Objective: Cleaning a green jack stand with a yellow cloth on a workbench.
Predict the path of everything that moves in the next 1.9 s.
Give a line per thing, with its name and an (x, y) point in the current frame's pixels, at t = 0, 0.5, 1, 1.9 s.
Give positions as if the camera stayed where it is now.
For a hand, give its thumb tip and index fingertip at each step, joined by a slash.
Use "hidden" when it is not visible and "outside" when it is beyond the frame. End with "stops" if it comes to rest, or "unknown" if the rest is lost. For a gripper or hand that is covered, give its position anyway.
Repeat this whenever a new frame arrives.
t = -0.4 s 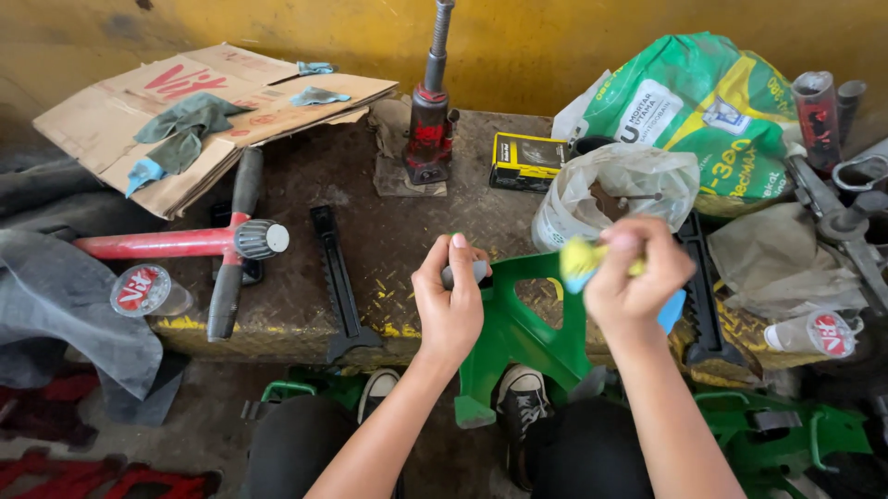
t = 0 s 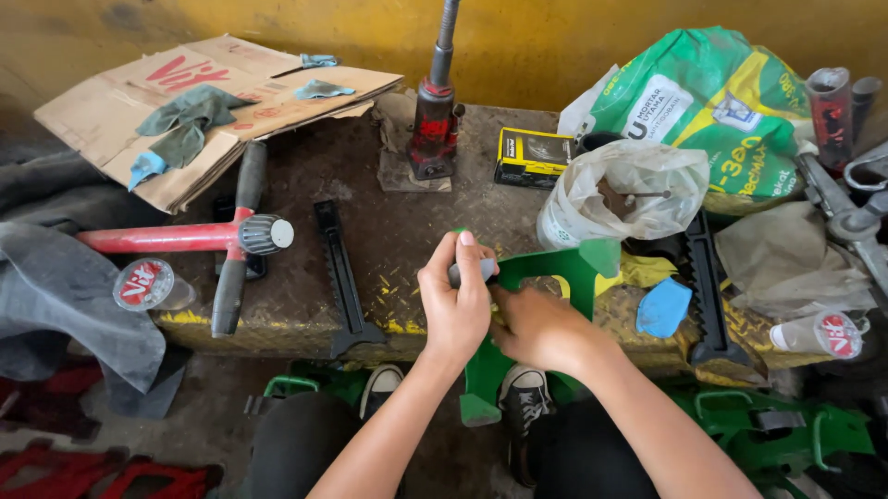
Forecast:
yellow and blue cloth: (539, 285) (495, 305) (497, 319) hidden
right hand: (490, 331)/(497, 316) (496, 326)/(489, 277) (518, 343)/(506, 322) (497, 337)/(496, 310)

